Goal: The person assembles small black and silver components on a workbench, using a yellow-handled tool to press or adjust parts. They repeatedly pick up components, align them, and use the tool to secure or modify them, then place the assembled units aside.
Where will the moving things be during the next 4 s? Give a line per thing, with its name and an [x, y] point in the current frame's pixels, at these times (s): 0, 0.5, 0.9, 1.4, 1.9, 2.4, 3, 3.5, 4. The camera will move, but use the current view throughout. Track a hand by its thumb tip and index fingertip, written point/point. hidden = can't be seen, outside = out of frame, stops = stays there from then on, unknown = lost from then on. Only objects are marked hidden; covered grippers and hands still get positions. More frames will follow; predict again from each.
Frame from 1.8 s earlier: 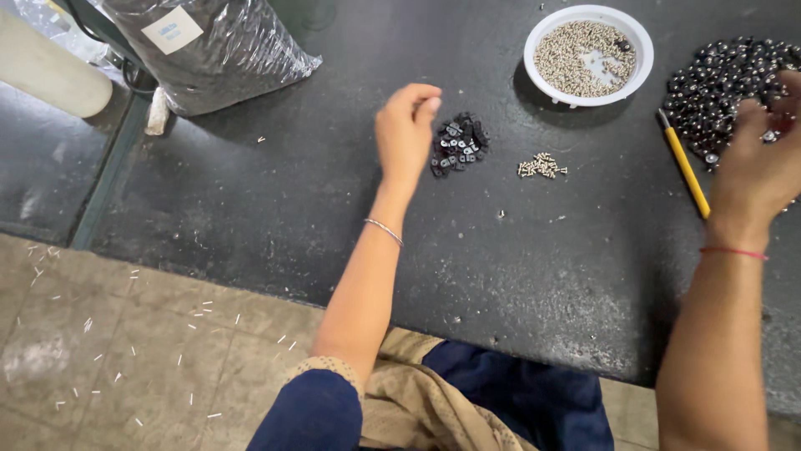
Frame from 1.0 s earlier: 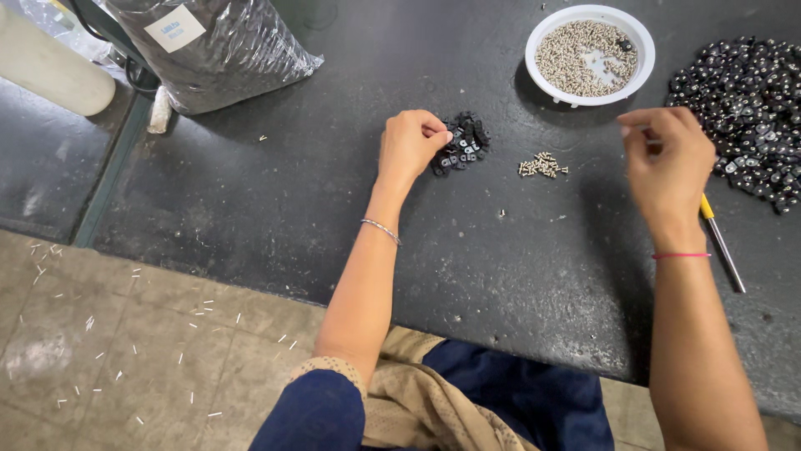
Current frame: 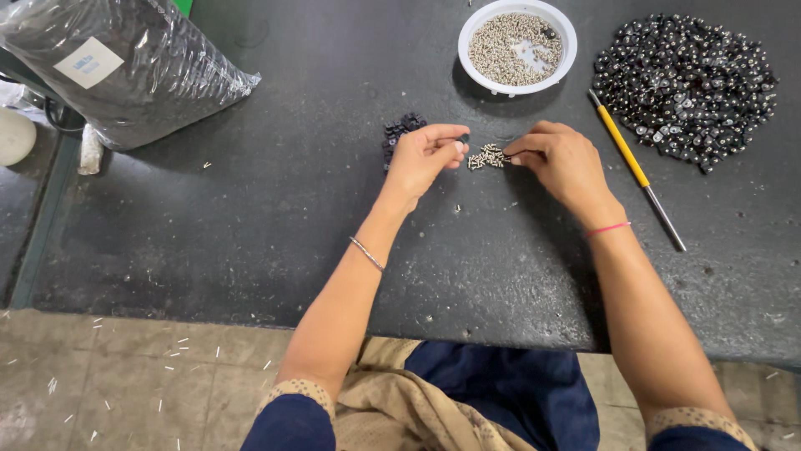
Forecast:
small black plastic component: [464, 139] [480, 148] [484, 149] [495, 153] [476, 132] [475, 139] [490, 148] [497, 154] [498, 153]
left hand: [458, 145]/[465, 131] [474, 153]/[475, 144] [478, 156]/[478, 148] [489, 161]/[490, 153] [472, 138]/[467, 132] [474, 146]/[478, 133] [485, 156]/[483, 149] [492, 163]/[490, 155] [492, 162]/[491, 156]
right hand: [516, 161]/[509, 151] [503, 149]/[507, 143] [493, 153]/[499, 145] [502, 150]/[504, 145] [517, 159]/[514, 146] [511, 157]/[511, 153] [499, 149]/[505, 142] [506, 151]/[502, 146] [506, 149]/[500, 147]

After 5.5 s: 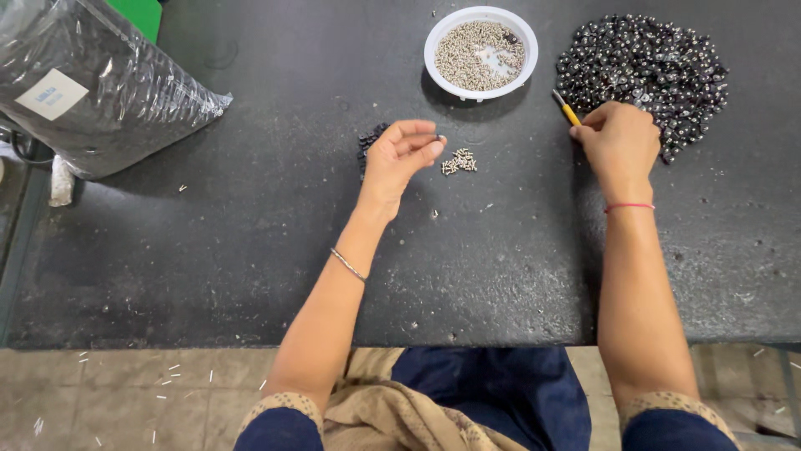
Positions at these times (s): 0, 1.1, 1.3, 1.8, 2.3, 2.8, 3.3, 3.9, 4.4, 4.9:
yellow-handled screwdriver: [578, 127] [533, 144] [535, 144] [532, 152] [520, 152] stops
right hand: [578, 129]/[589, 123] [479, 147]/[481, 134] [480, 148]/[481, 135] [478, 152]/[481, 142] [474, 154]/[481, 138] [478, 154]/[489, 141] [485, 152]/[490, 141] [487, 144]/[489, 140] [483, 147]/[493, 136] [495, 136]/[496, 138]

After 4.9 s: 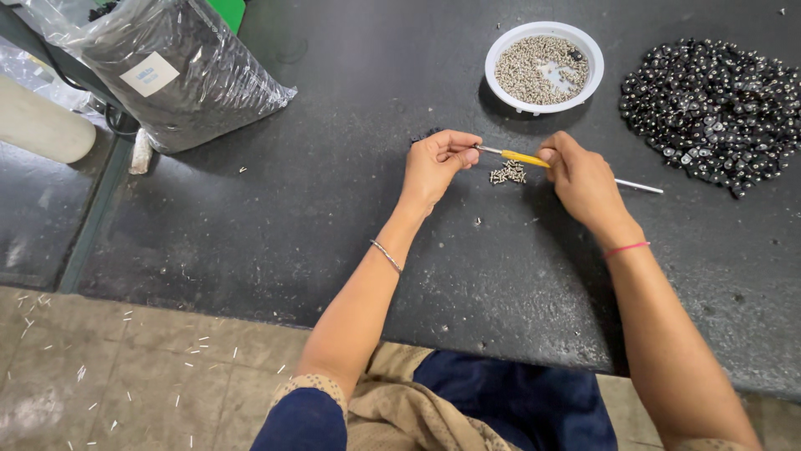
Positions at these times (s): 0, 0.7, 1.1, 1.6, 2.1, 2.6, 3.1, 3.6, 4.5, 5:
yellow-handled screwdriver: [568, 169] [591, 174] [595, 172] stops
small black plastic component: [477, 147] [493, 158] hidden hidden hidden hidden hidden hidden hidden hidden
small black plastic component: hidden hidden hidden hidden hidden hidden [458, 144] [489, 159] [509, 167] [513, 170]
left hand: [474, 151]/[478, 140] [486, 161]/[493, 145] [482, 159]/[472, 128] [392, 123]/[389, 117] [412, 152]/[409, 145] [420, 153]/[419, 152] [452, 144]/[453, 140] [481, 162]/[486, 154] [504, 172]/[500, 166] [505, 177]/[505, 171]
right hand: [546, 152]/[547, 154] [540, 155]/[541, 144] [573, 141]/[570, 132] [633, 120]/[625, 114] [592, 135]/[582, 131] [547, 164]/[544, 155] [527, 183]/[526, 170] [525, 178]/[527, 170] [517, 172]/[521, 164] [518, 173]/[522, 163]

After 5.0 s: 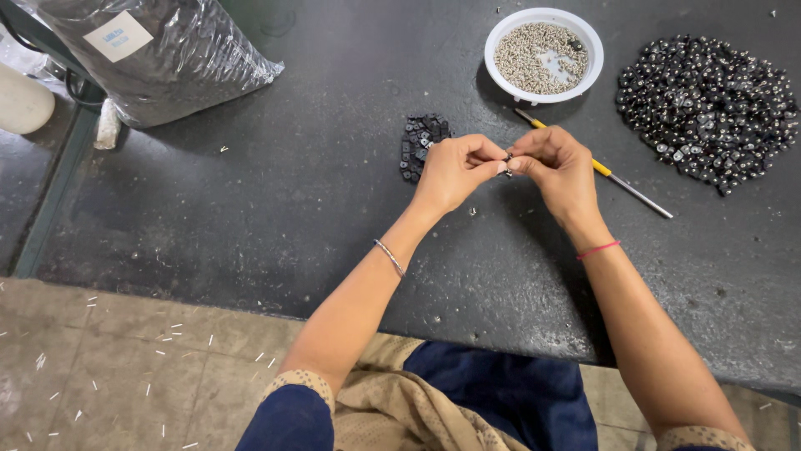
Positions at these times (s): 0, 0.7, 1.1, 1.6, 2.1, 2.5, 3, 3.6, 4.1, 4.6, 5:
small black plastic component: [509, 158] [516, 158] [511, 140] [482, 116] [504, 146] [507, 148] [515, 158] hidden hidden hidden hidden
left hand: [501, 164]/[501, 158] [509, 165]/[510, 160] [502, 148]/[503, 138] [474, 123]/[481, 116] [497, 153]/[497, 145] [502, 157]/[500, 150] [512, 166]/[510, 159] [430, 106]/[429, 96] [401, 120]/[399, 112] [411, 150]/[400, 150] [444, 130]/[435, 128]
right hand: [514, 160]/[519, 150] [520, 159]/[521, 153] [529, 146]/[528, 134] [527, 170]/[524, 155] [522, 147]/[528, 143] [514, 151]/[526, 147] [525, 155]/[524, 150] [654, 107]/[658, 97] [612, 114]/[610, 112] [552, 141]/[551, 135] [520, 156]/[523, 145]

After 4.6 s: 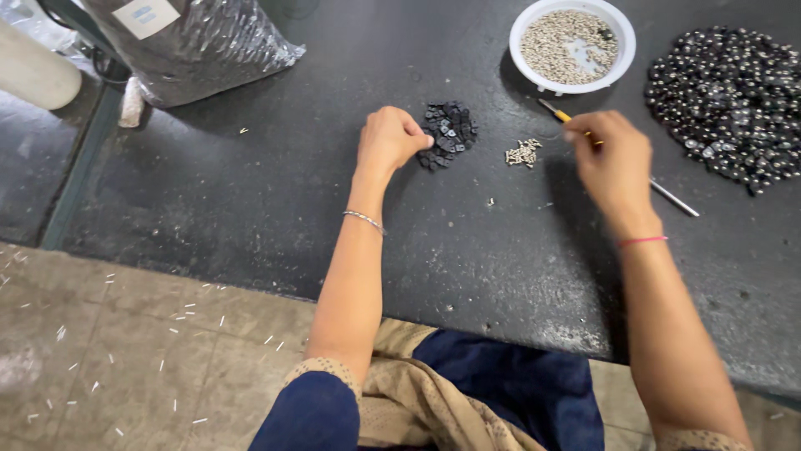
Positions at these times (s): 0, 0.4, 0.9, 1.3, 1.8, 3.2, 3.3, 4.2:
small black plastic component: hidden [466, 117] [505, 138] [520, 142] [524, 145] [503, 117] [496, 106] [511, 125]
left hand: [428, 140]/[417, 139] [463, 119]/[455, 117] [502, 143]/[507, 131] [512, 146]/[510, 141] [517, 151]/[515, 146] [495, 115]/[497, 109] [494, 113]/[498, 104] [507, 135]/[510, 125]
right hand: [574, 135]/[574, 129] [540, 150]/[543, 139] [549, 135]/[548, 127] [534, 148]/[536, 140] [529, 151]/[534, 142] [545, 161]/[545, 148] [537, 164]/[538, 151] [531, 159]/[533, 153]

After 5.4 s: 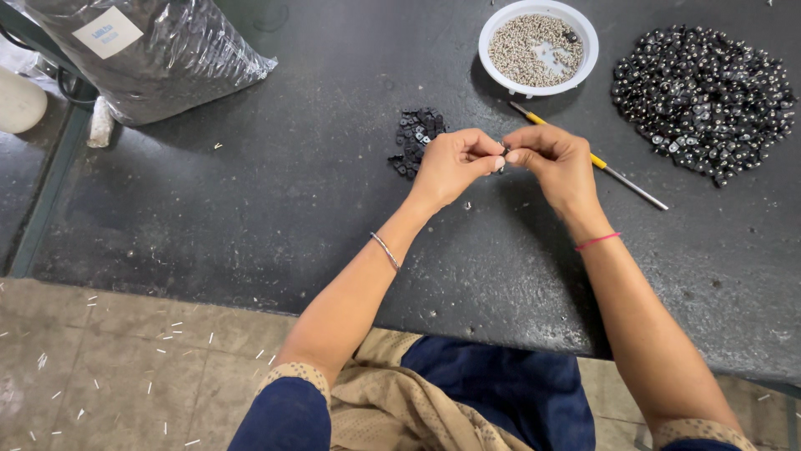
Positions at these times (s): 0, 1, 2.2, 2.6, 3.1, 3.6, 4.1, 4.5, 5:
yellow-handled screwdriver: [589, 155] [589, 155] [556, 153] stops
small black plastic component: [506, 153] [501, 154] [461, 122] [459, 126] [462, 132] stops
left hand: [501, 161]/[501, 154] [496, 160]/[493, 156] [455, 124]/[460, 115] [456, 129]/[459, 121] stops
right hand: [511, 154]/[513, 143] [508, 158]/[508, 149] [513, 148]/[517, 134] [511, 150]/[516, 137] [517, 146]/[516, 140] [521, 144]/[524, 144] stops

